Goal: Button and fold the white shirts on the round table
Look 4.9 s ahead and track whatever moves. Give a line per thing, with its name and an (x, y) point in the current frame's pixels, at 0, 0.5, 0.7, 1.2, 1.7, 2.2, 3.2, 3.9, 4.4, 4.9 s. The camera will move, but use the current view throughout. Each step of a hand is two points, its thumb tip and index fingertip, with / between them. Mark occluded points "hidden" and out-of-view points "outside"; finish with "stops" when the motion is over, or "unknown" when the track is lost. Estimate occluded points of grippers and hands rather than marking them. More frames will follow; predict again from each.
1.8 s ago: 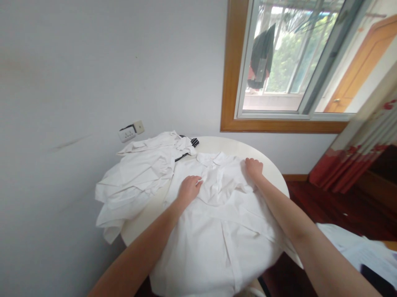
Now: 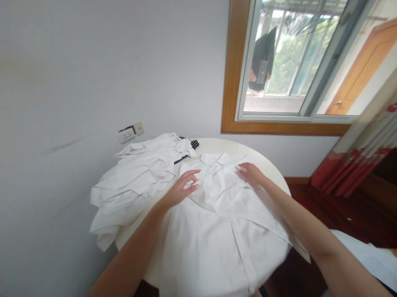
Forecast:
left hand: (198, 186)/(196, 187) (200, 193)/(196, 197) (192, 193)/(186, 196) (194, 199)/(183, 202) (191, 196)/(187, 198) (194, 191)/(191, 195) (194, 191)/(192, 195) (197, 195)/(192, 196) stops
right hand: (241, 171)/(240, 167) (236, 177)/(235, 171) (236, 177)/(235, 171) (238, 177)/(238, 171) (259, 172)/(264, 170) (265, 172)/(267, 174) (266, 177)/(271, 179) (268, 175)/(271, 175) (248, 186)/(248, 178) (250, 202)/(241, 193)

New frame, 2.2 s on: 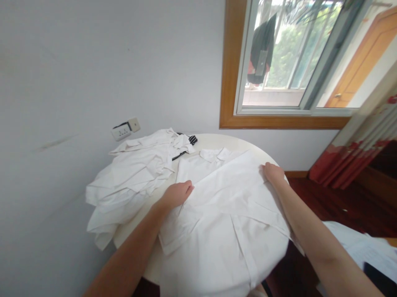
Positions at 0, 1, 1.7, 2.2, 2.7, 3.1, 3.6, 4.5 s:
left hand: (192, 187)/(190, 191) (193, 188)/(190, 191) (196, 191)/(190, 192) (195, 189)/(190, 196) (196, 191)/(190, 195) (197, 189)/(190, 196) (197, 199)/(186, 203) (196, 207)/(184, 207)
right hand: (264, 167)/(266, 168) (265, 172)/(270, 174) (268, 170)/(270, 169) (247, 181)/(248, 173) (250, 197)/(241, 188) (249, 196)/(238, 192) (265, 185)/(255, 178) (277, 178)/(274, 175)

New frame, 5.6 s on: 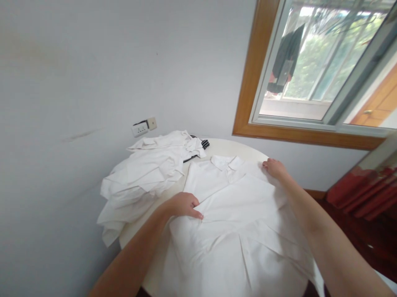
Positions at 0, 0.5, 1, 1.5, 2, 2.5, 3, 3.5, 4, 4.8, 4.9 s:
white collared shirt: (237, 228) (237, 229) (237, 230) (236, 231) (234, 228) (233, 222) (228, 213) (226, 208) (227, 212) (227, 215) (226, 215)
left hand: (203, 218)/(188, 212) (203, 218)/(188, 211) (203, 217)/(189, 213) (203, 217)/(190, 213) (195, 184)/(191, 179) (197, 175)/(198, 169) (201, 159)/(209, 148) (217, 177)/(217, 171) (223, 191)/(221, 179) (230, 208)/(234, 203) (230, 205)/(233, 205)
right hand: (266, 166)/(264, 167) (269, 164)/(267, 165) (260, 182)/(261, 177) (264, 180)/(266, 174) unknown

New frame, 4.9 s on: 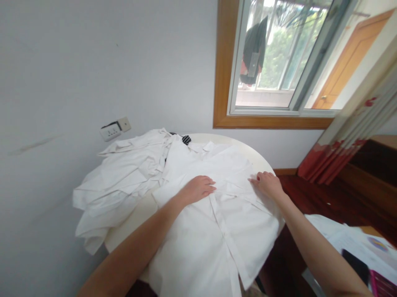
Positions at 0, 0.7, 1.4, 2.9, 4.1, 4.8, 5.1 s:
left hand: (213, 192)/(217, 191) (212, 188)/(217, 187) (188, 181)/(189, 173) (191, 228)/(195, 219) (253, 248)/(251, 232) (288, 228)/(284, 227) (296, 248)/(291, 244)
right hand: (251, 179)/(258, 180) (257, 176)/(257, 174) (221, 181)/(221, 171) (224, 188)/(220, 183) (254, 174)/(249, 173) (244, 168)/(243, 168) (244, 168)/(244, 167)

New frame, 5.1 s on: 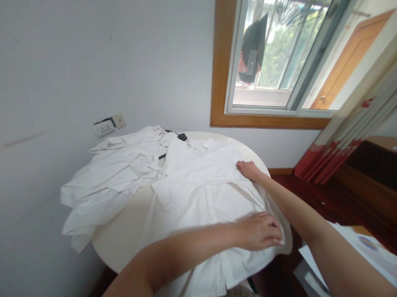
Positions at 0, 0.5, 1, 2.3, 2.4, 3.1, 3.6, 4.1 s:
left hand: (283, 248)/(279, 244) (220, 180)/(220, 171) unknown
right hand: (238, 167)/(238, 167) (255, 177)/(251, 176) (267, 191)/(268, 195) (274, 196)/(273, 205) (277, 197)/(273, 204) (274, 198)/(274, 201) (233, 174)/(234, 167) (233, 171)/(233, 165)

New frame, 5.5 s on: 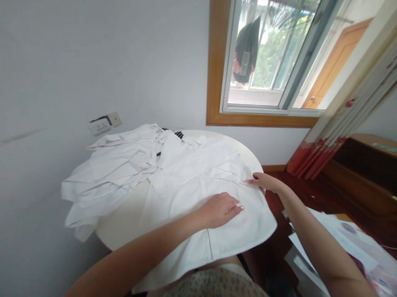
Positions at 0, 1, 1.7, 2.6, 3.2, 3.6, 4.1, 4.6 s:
left hand: (240, 208)/(237, 214) (204, 187)/(208, 182) (204, 193)/(209, 186) (197, 230)/(208, 210) (198, 252)/(213, 230) (188, 261)/(212, 241) (200, 274)/(213, 237) (205, 175)/(207, 167)
right hand: (245, 182)/(253, 184) (259, 195)/(256, 197) (271, 210)/(275, 222) (236, 193)/(232, 181) (230, 199)/(223, 185) (228, 212)/(221, 198) (218, 174)/(217, 165) (220, 177)/(219, 170)

